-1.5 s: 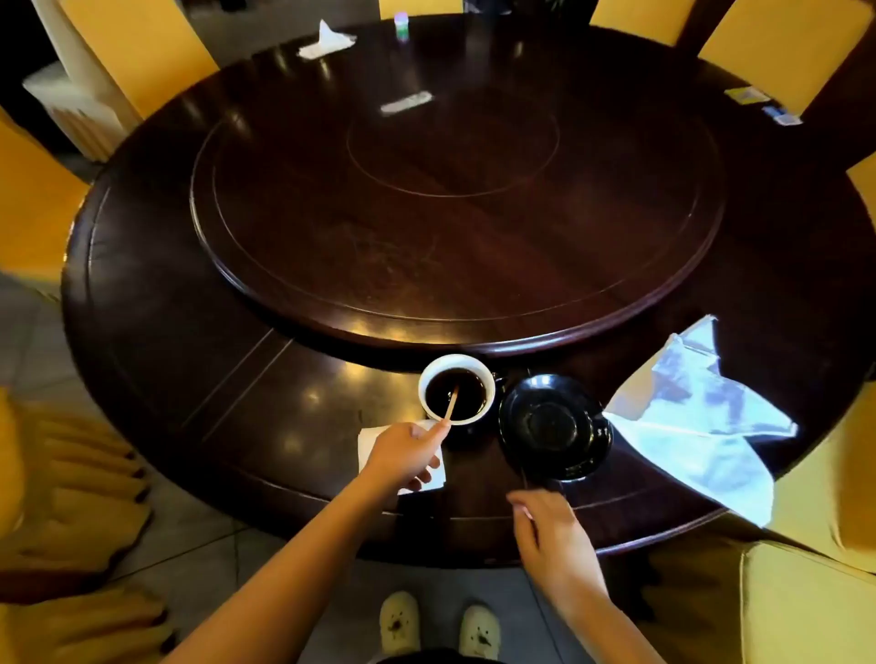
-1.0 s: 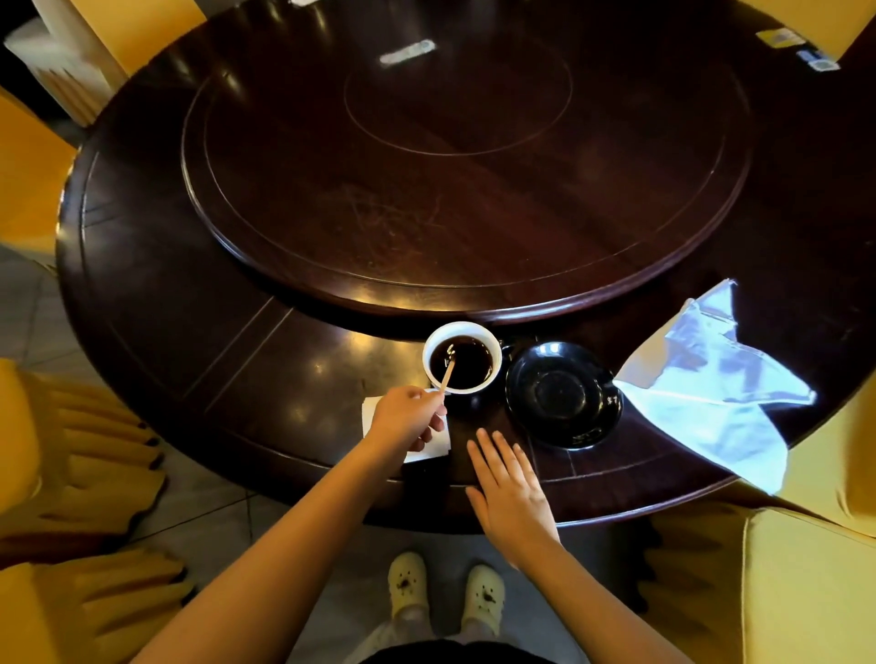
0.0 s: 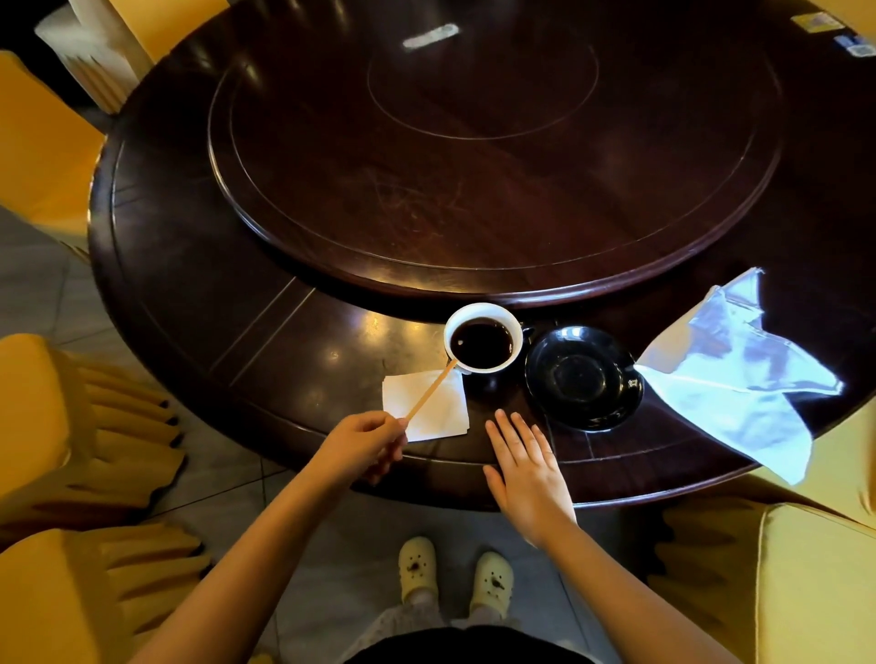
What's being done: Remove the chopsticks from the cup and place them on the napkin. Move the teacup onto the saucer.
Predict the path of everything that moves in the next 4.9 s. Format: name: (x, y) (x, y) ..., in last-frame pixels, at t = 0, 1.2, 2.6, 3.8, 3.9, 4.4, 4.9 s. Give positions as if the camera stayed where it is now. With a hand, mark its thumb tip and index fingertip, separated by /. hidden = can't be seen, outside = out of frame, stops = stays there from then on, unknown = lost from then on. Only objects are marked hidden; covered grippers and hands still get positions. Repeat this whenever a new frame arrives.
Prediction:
wooden chopsticks: (426, 396) (430, 433) stops
black teacup with white interior: (483, 341) (483, 341) (483, 340) (596, 356) (601, 362) (596, 372) (591, 366)
left hand: (405, 417)/(407, 447) (433, 457)/(436, 492) (519, 484)/(508, 438) stops
right hand: (490, 467)/(497, 428) (490, 465)/(497, 426) (523, 339)/(515, 329) (636, 377)/(634, 384) (641, 385)/(637, 391) (638, 391)/(633, 399) (638, 368)/(630, 366)

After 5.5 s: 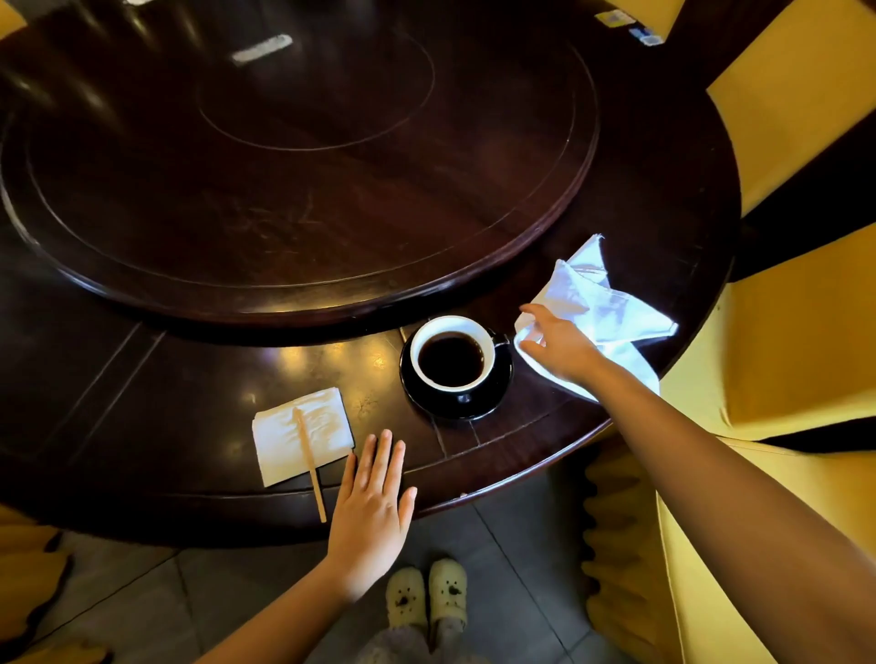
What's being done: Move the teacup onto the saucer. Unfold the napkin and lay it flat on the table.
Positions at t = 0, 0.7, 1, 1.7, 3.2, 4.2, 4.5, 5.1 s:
white cloth napkin: (597, 322) (612, 338) (638, 331) (791, 243) (723, 108) (699, 80) (620, 118) outside
left hand: (412, 480)/(395, 451) (452, 473)/(405, 449) (623, 367)/(573, 334) outside/(820, 150) outside (540, 71)/(539, 77) outside outside
right hand: (522, 340)/(523, 306) (628, 288)/(623, 293) (655, 243)/(650, 253) (784, 121)/(810, 102) outside outside outside outside

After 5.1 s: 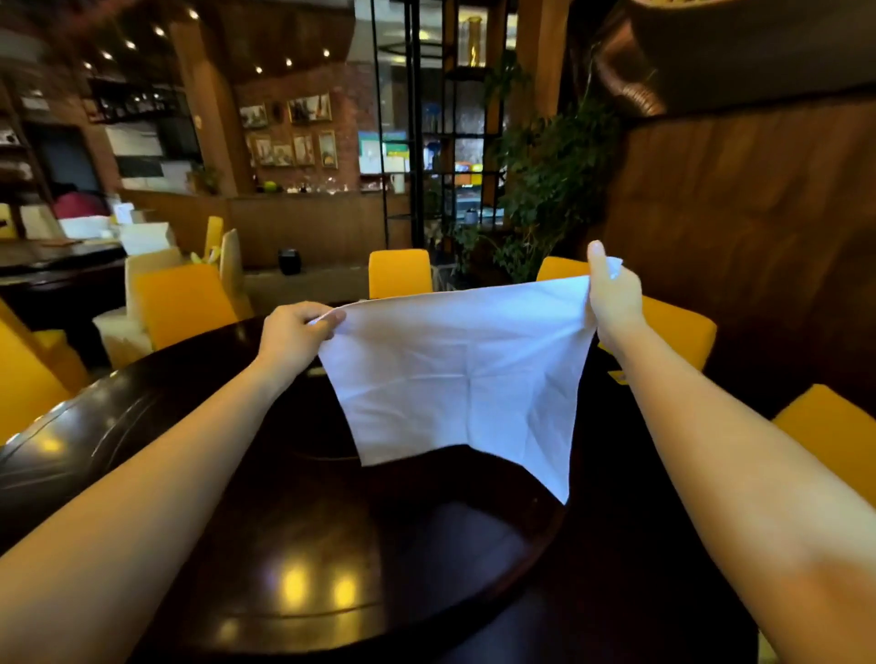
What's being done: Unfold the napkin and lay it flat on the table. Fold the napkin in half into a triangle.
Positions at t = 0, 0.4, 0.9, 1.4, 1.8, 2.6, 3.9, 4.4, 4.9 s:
white cloth napkin: (465, 376) (496, 548) outside outside outside outside outside outside outside
left hand: (344, 309)/(345, 324) (391, 632)/(394, 652) outside outside outside outside (416, 578)/(391, 550) (412, 576)/(392, 548) (386, 566)/(372, 557)
right hand: (592, 244)/(603, 283) (643, 460)/(652, 517) outside outside (614, 660)/(632, 644) outside/(521, 657) (557, 546)/(572, 516) outside/(585, 640) outside

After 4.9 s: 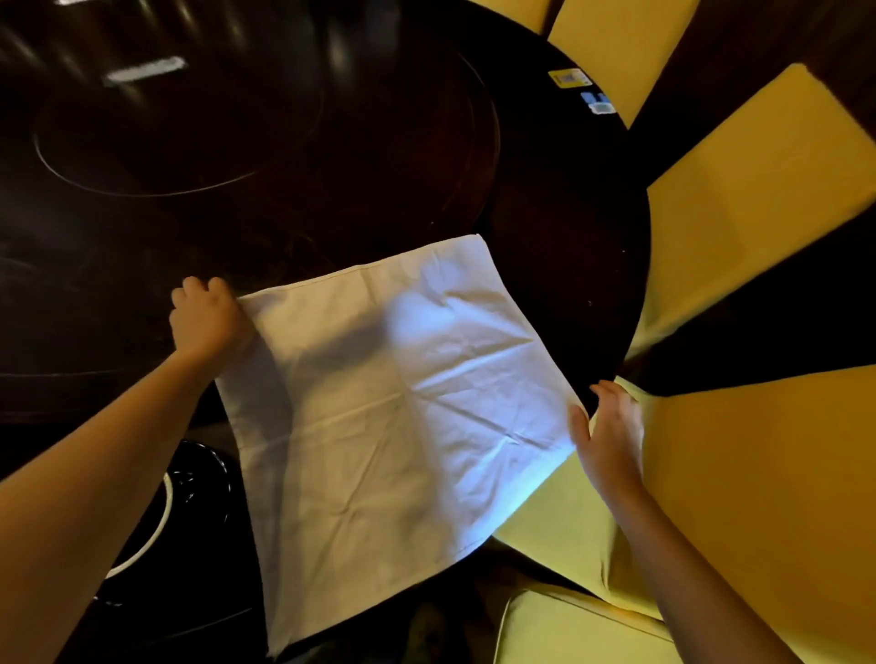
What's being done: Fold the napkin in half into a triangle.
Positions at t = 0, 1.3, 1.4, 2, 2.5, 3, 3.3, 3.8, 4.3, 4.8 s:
white cloth napkin: (400, 418) (463, 439) (463, 440) (470, 441) (485, 441) (475, 433) (481, 413) (477, 424) (472, 416) (494, 397)
left hand: (234, 306)/(216, 298) (592, 478)/(598, 466) (594, 474)/(598, 466) (605, 470)/(610, 469) (408, 391)/(393, 370) (426, 382)/(421, 385) (445, 351)/(427, 332) (394, 396)/(371, 401) (377, 381)/(361, 384) (420, 391)/(401, 353)
right hand: (578, 404)/(594, 393) (607, 474)/(601, 477) (610, 472)/(603, 473) (616, 475)/(600, 475) (612, 461)/(606, 472) (598, 469)/(600, 474) (583, 480)/(583, 486) (585, 468)/(596, 458) (436, 370)/(441, 340) (462, 361)/(461, 341)

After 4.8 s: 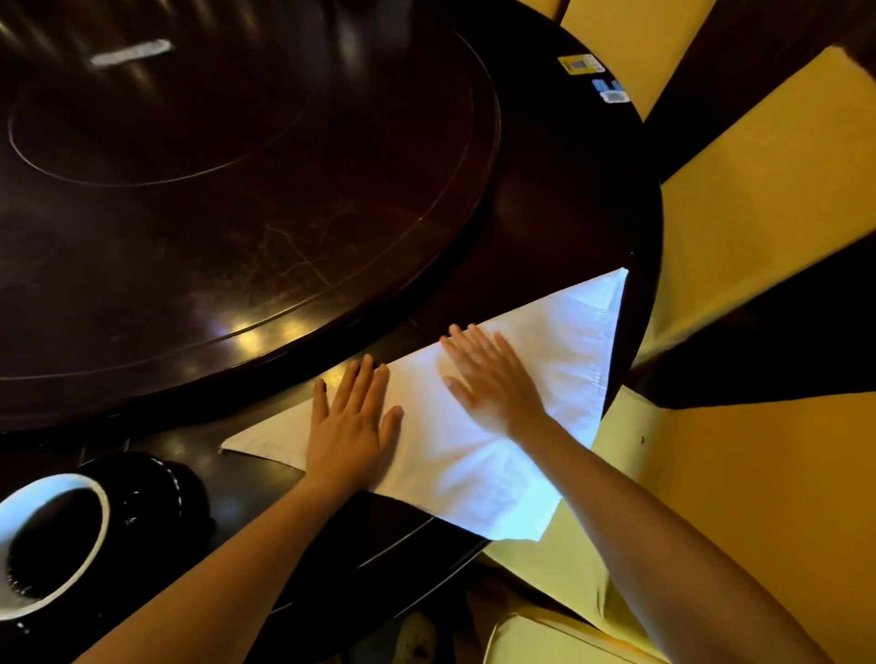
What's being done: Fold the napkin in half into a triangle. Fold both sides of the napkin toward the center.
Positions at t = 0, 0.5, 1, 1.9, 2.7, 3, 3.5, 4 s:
white cloth napkin: (472, 424) (472, 424) (469, 421) (463, 372) (493, 385) (485, 388) (492, 371) (492, 371)
left hand: (397, 406)/(380, 362) (396, 406)/(377, 359) (357, 385)/(360, 362) (278, 246)/(290, 242) (436, 517)/(442, 486) (454, 490)/(439, 458) (451, 508)/(436, 457) (348, 387)/(332, 354)
right hand: (447, 372)/(448, 349) (576, 303)/(593, 274) (462, 335)/(459, 328) (490, 289)/(491, 297) (498, 284)/(498, 287) (453, 314)/(445, 301) (386, 389)/(370, 352) (396, 423)/(410, 402)

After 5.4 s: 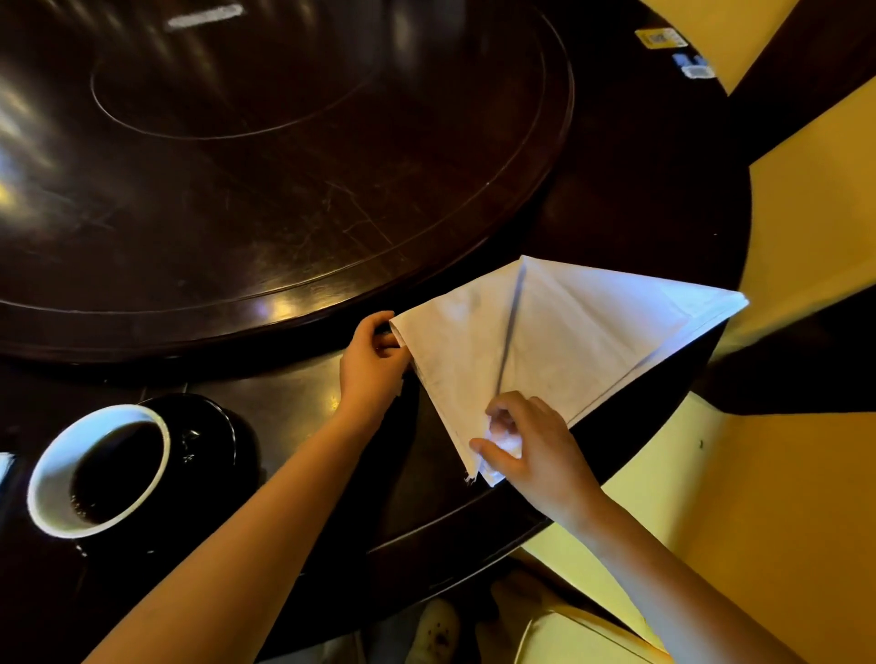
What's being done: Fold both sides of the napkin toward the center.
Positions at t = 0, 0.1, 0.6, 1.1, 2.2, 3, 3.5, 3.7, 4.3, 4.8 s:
white cloth napkin: (537, 349) (536, 350) (536, 349) (540, 346) (542, 359) (548, 352) (533, 361) (522, 369) (516, 370) (504, 362)
left hand: (410, 345)/(393, 315) (407, 347)/(392, 316) (407, 348)/(396, 320) (488, 348)/(480, 310) (509, 291)/(515, 254) (522, 286)/(519, 245) (519, 285)/(517, 247) (522, 286)/(520, 250) (505, 292)/(511, 257) (530, 460)/(519, 405)
right hand: (471, 438)/(486, 420) (477, 439)/(478, 418) (491, 427)/(497, 403) (472, 431)/(461, 400) (604, 264)/(604, 253) (751, 277)/(752, 285) (637, 313)/(631, 313) (545, 420)/(542, 425) (506, 470)/(507, 449) (514, 355)/(499, 309)

